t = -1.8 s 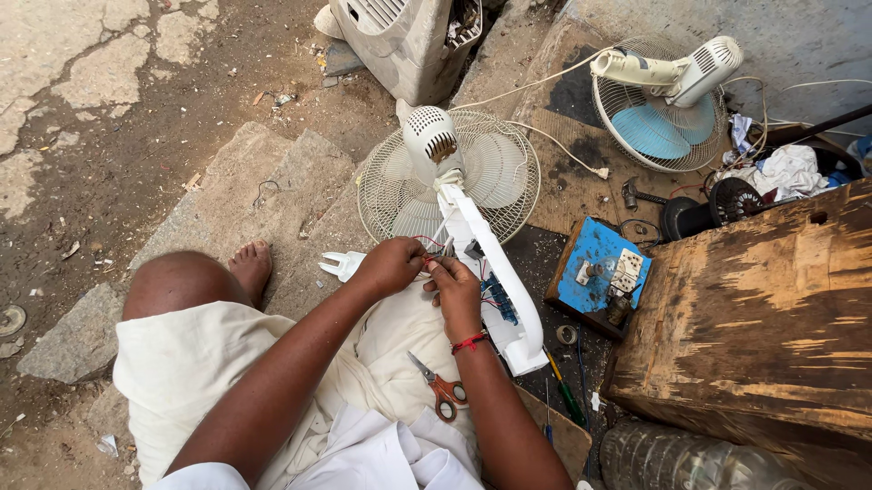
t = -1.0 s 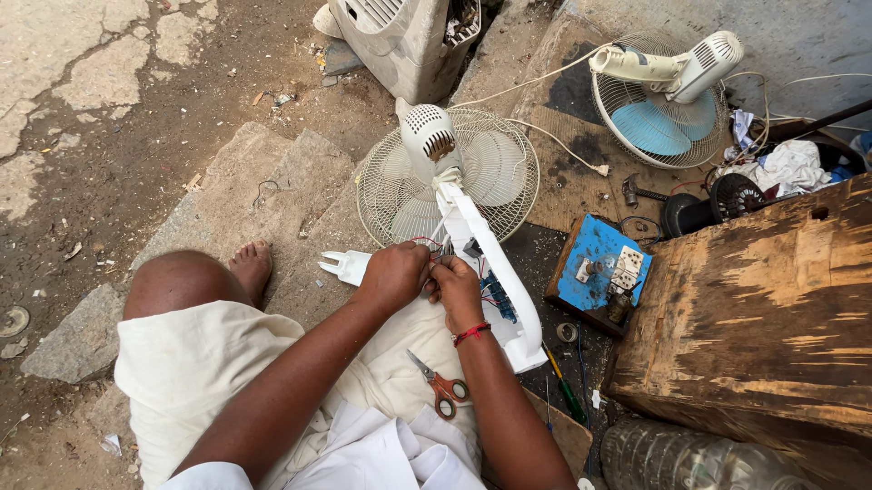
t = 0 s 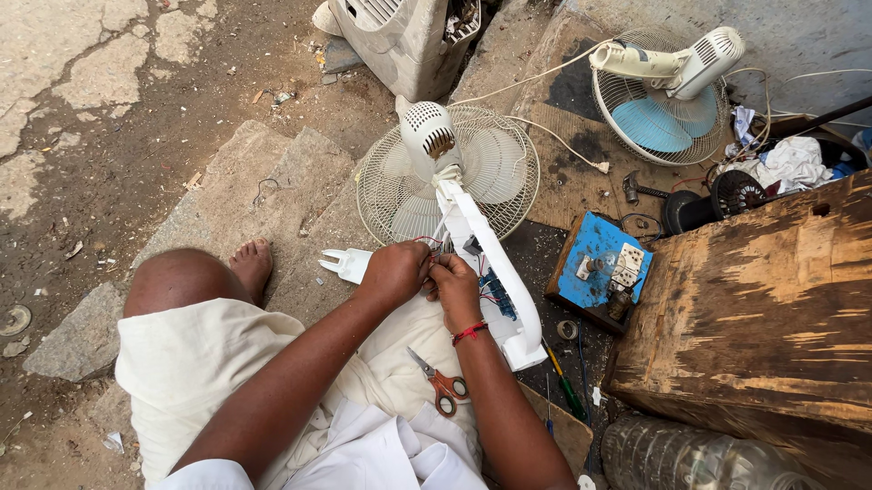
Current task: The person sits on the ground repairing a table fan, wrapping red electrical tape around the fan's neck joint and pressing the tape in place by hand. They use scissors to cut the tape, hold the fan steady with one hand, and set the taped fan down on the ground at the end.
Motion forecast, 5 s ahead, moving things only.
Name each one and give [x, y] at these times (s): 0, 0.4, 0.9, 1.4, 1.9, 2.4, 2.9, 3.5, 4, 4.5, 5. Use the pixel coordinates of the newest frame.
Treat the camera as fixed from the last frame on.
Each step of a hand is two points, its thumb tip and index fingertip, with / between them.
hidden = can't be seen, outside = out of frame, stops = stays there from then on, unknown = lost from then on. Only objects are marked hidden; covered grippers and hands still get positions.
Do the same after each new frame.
bundle of coloured fan wires: [435, 250] [435, 249] [434, 251] [431, 252] [427, 250] [429, 248] [429, 245] [424, 248] stops
left hand: [427, 261]/[419, 264] [425, 258]/[422, 256] [424, 273]/[429, 261] [424, 262]/[423, 259] [423, 258]/[418, 258] [422, 256]/[418, 246] [421, 261]/[419, 259] [422, 267]/[413, 265] [413, 273]/[409, 267] [417, 272]/[408, 269] [414, 265]/[409, 263]

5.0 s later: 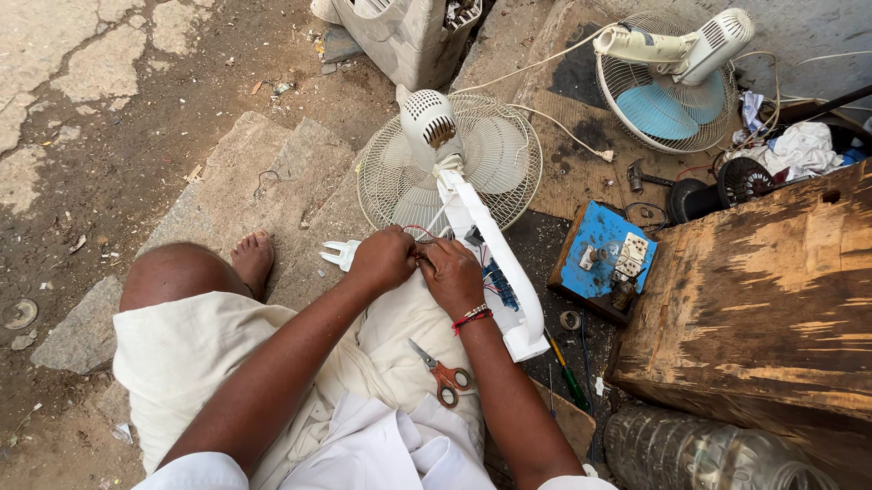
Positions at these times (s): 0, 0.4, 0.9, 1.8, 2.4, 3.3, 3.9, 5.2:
bundle of coloured fan wires: [418, 240] [419, 239] [416, 237] [414, 242] [416, 242] [411, 246] [413, 245] [403, 251]
left hand: [412, 256]/[407, 254] [409, 257]/[408, 254] [412, 252]/[407, 249] [414, 255]/[408, 252] [415, 254]/[409, 250] [382, 229]/[381, 219] [406, 273]/[405, 263] [398, 327]/[385, 275]
right hand: [422, 261]/[421, 250] [422, 260]/[424, 256] [423, 257]/[422, 240] [421, 260]/[418, 249] [422, 255]/[421, 246] [444, 274]/[438, 259] [428, 350]/[425, 342] [422, 378]/[421, 368]

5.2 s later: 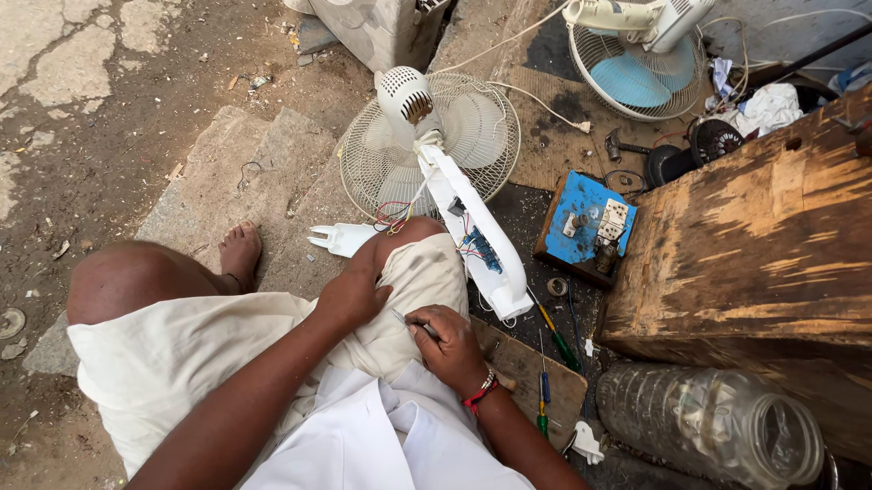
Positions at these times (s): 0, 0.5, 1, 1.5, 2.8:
orange-handled scissors: [420, 327] [431, 361] [504, 420] [499, 426] hidden
left hand: [387, 288]/[371, 239] [333, 321]/[333, 304] [286, 338]/[294, 316] [344, 268]/[340, 249] unknown
right hand: [412, 327]/[410, 318] [430, 373]/[437, 353] [495, 429]/[502, 415] [537, 306]/[552, 292] [485, 367]/[507, 356]

